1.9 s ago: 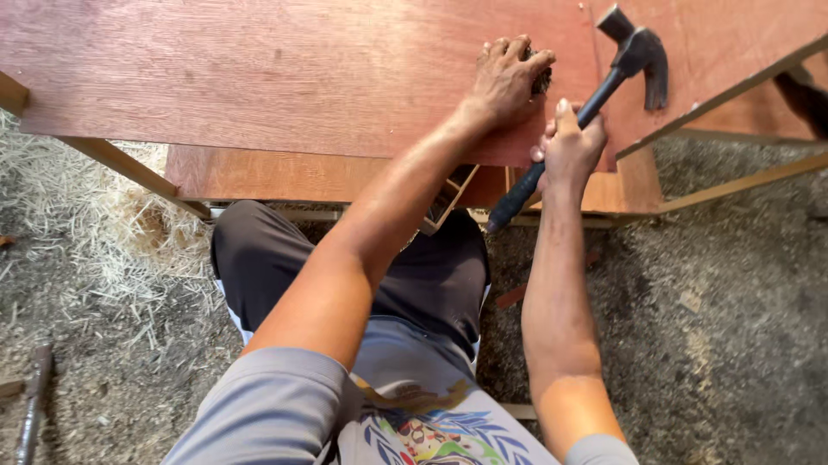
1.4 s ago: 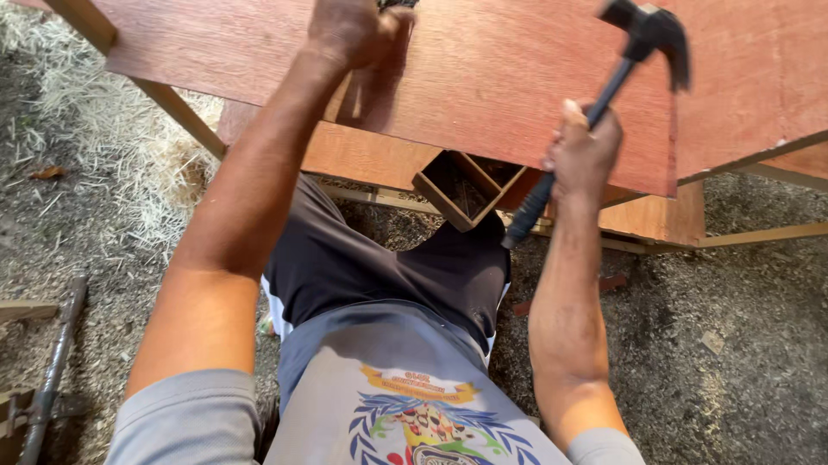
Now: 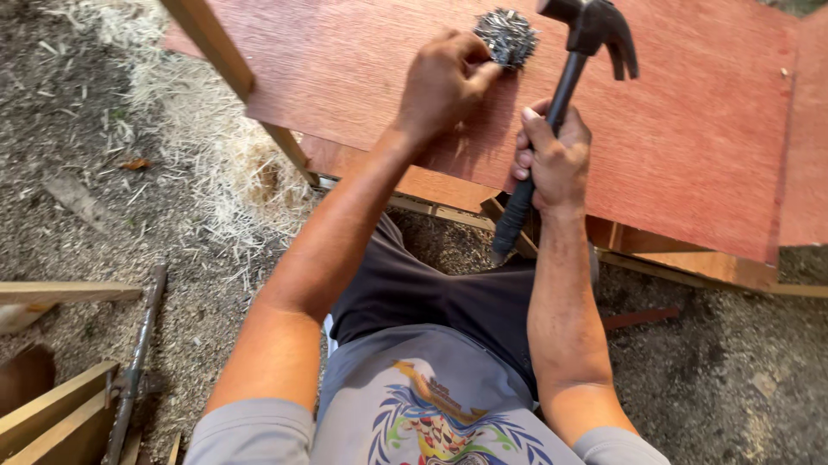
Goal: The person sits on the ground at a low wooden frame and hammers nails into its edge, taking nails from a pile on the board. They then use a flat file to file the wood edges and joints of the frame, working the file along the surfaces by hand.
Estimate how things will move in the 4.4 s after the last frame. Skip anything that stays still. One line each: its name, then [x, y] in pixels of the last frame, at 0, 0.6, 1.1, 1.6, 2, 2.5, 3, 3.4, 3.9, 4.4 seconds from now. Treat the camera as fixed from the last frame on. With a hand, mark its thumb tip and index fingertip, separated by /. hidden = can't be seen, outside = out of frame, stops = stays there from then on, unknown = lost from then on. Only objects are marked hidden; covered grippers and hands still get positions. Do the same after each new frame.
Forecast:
black claw hammer: [556, 114] [549, 108] [546, 113] [363, 103] [348, 88] [339, 89] [343, 106] [338, 104] [333, 104] [340, 92]
left hand: [496, 68]/[484, 62] [509, 59]/[506, 62] [416, 64]/[425, 55] [281, 71]/[272, 60] [283, 81]/[277, 70] [292, 80]/[286, 74] [289, 82]/[282, 73] [267, 99]/[282, 119] [229, 60]/[270, 49] [232, 53]/[267, 43]
right hand: [528, 111]/[534, 112] [519, 113]/[527, 113] [512, 123]/[517, 121] [348, 117]/[373, 111] [332, 97]/[355, 104] [326, 102]/[351, 108] [334, 102]/[355, 106] [332, 100]/[353, 105] [327, 107]/[348, 113] [335, 103]/[354, 108]

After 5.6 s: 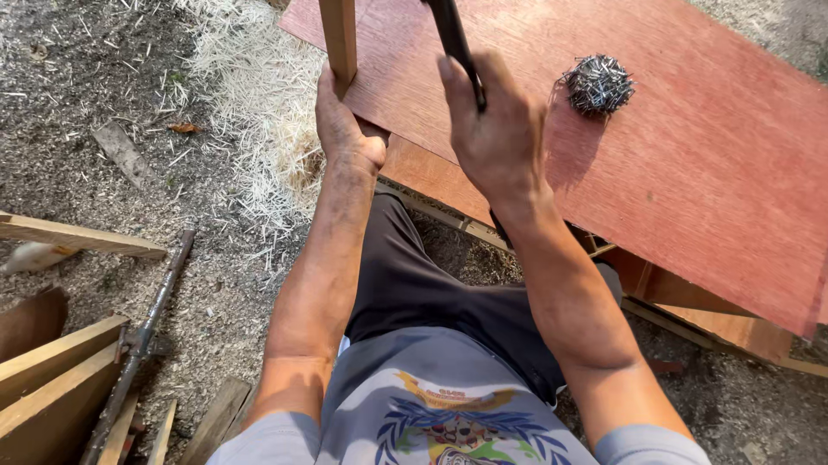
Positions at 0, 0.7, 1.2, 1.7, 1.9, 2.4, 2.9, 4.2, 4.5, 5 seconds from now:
black claw hammer: [468, 71] [426, 101] [620, 161] [644, 174] [644, 178] [745, 234] [689, 229] [656, 230] [613, 229] [626, 221]
small steel nail: hidden hidden hidden hidden hidden [555, 174] [548, 180] [545, 177] [540, 172] [532, 163]
left hand: [326, 68]/[347, 63] [323, 64]/[354, 52] [505, 180]/[477, 202] [586, 92]/[583, 90] [583, 89]/[581, 87] [548, 170]/[556, 169] [539, 177]/[543, 180] [533, 172]/[539, 174] [465, 179]/[478, 178] [525, 117]/[569, 108]
right hand: [446, 76]/[454, 90] [414, 107]/[430, 119] [603, 161]/[594, 170] [641, 159]/[630, 170] [636, 164]/[627, 177] [709, 223]/[708, 235] [665, 223]/[677, 242] [655, 235]/[659, 235] [627, 229]/[636, 219] [639, 233]/[645, 220]

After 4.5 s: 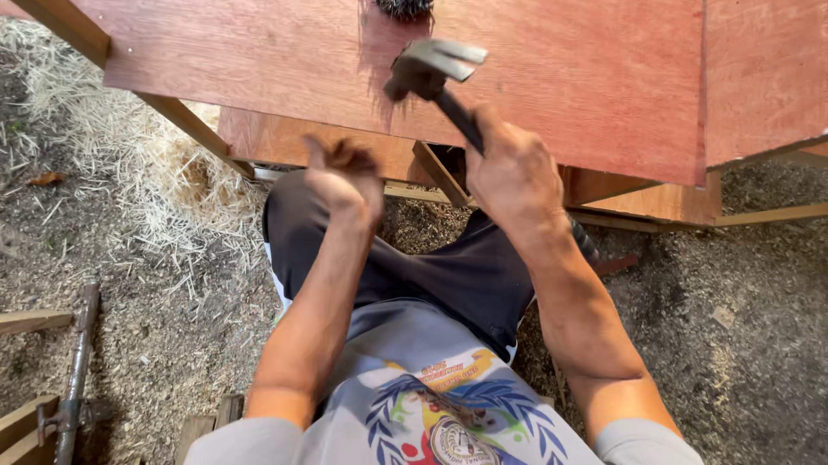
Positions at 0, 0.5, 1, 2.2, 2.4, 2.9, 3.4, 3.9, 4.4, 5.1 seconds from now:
black claw hammer: [468, 129] [479, 116] [543, 93] [486, 87] [536, 64] [516, 82] [516, 82] [518, 85] [513, 82] [436, 79]
left hand: [320, 129]/[341, 125] [363, 42]/[406, 19] [363, 35]/[408, 7] [389, 87]/[431, 76] [453, 146]/[459, 159] [429, 21]/[419, 5] [400, 4]/[408, 0] [427, 5]/[424, 10] [308, 37]/[319, 28] [308, 69]/[316, 76]
right hand: [480, 125]/[486, 110] [496, 125]/[498, 109] [541, 96]/[560, 57] [479, 109]/[485, 93] [501, 56]/[510, 60] [493, 66]/[495, 70] [489, 66]/[494, 70] [495, 67]/[496, 72] [480, 76]/[484, 79] [413, 88]/[427, 66]

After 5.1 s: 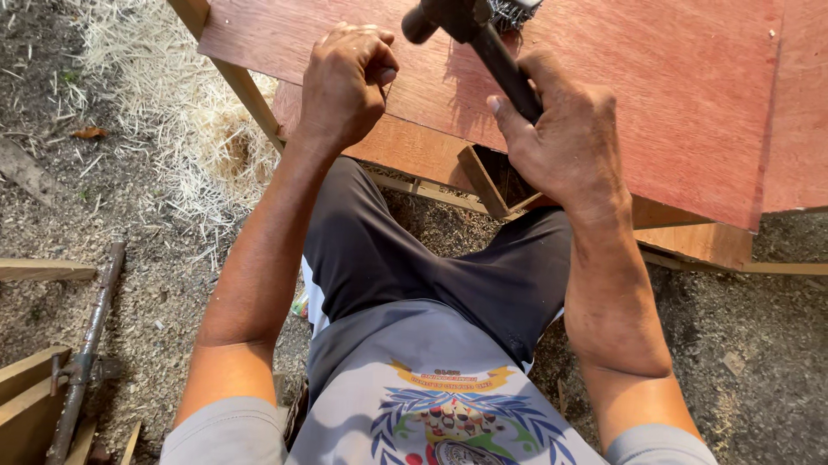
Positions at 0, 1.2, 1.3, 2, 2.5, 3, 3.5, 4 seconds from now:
black claw hammer: [520, 93] [466, 102] [483, 81] [477, 99] [478, 84] [484, 96] [572, 90] [569, 90]
left hand: [381, 64]/[388, 73] [320, 68]/[334, 67] [360, 51]/[377, 48] [371, 24]/[407, 10] [355, 26]/[404, 3] [382, 65]/[423, 56] [500, 16]/outside outside
right hand: [495, 99]/[513, 80] [483, 103]/[486, 91] [491, 92]/[494, 78] [486, 83]/[496, 39] [491, 81]/[499, 50] [477, 103]/[490, 79] [551, 74]/[560, 73] [549, 75]/[556, 77]

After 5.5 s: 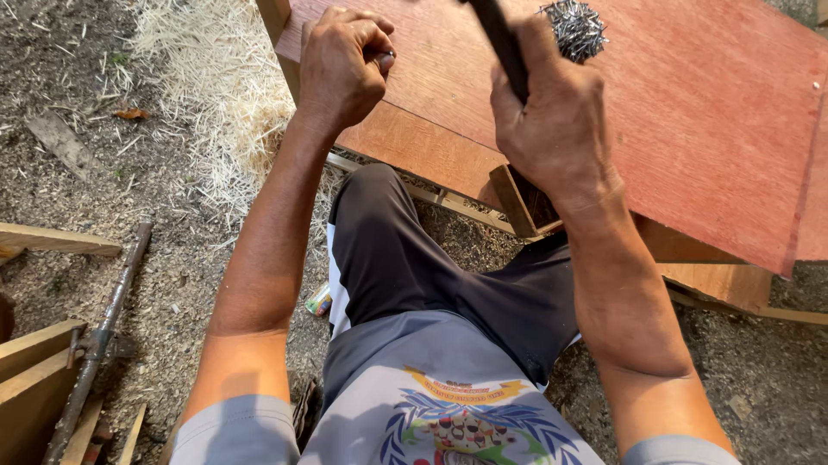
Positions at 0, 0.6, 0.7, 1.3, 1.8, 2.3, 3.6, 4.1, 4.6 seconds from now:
black claw hammer: [510, 62] [482, 51] [451, 72] [535, 35] [440, 78] [448, 94] [698, 162] [731, 164] [735, 168]
left hand: [382, 54]/[386, 61] [365, 52]/[369, 51] [391, 29]/[398, 27] [394, 7]/[406, 2] [394, 7]/outside [419, 52]/[438, 44] [698, 195]/[747, 157] [730, 248]/[797, 223] [763, 276]/[810, 223]
right hand: [493, 72]/[505, 46] [477, 79]/[490, 33] [463, 81]/[466, 40] [518, 36]/[531, 7] [476, 93]/[469, 71] [455, 119]/[463, 89] outside unknown

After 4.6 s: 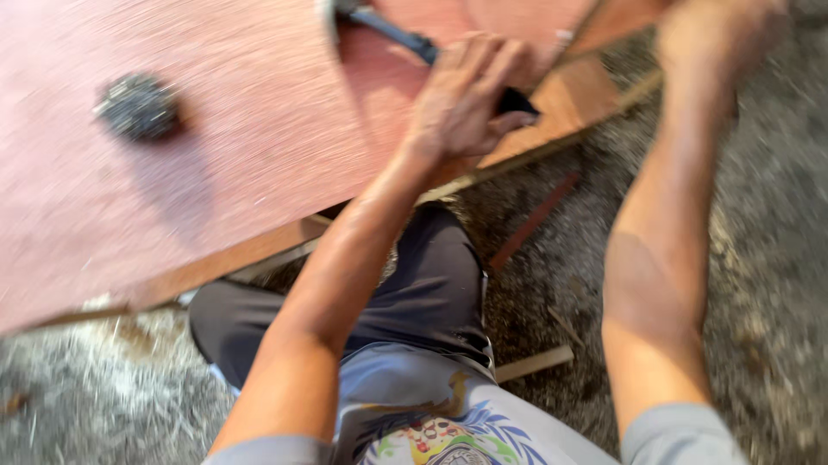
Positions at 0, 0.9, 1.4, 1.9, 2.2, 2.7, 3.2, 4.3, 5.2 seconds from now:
black claw hammer: [424, 52] [419, 34] [419, 34] [419, 34] [419, 34] [456, 68] hidden [191, 24] [191, 24]
flat dark metal file: hidden [233, 198] [230, 253] [273, 247] [427, 181] [458, 187] [381, 224] [70, 297] [126, 274]
left hand: [527, 120]/[513, 46] [217, 190]/[255, 184] [213, 240]/[216, 224] [260, 253]/[241, 217] [382, 112]/[374, 92] [469, 87]/[464, 62] unknown

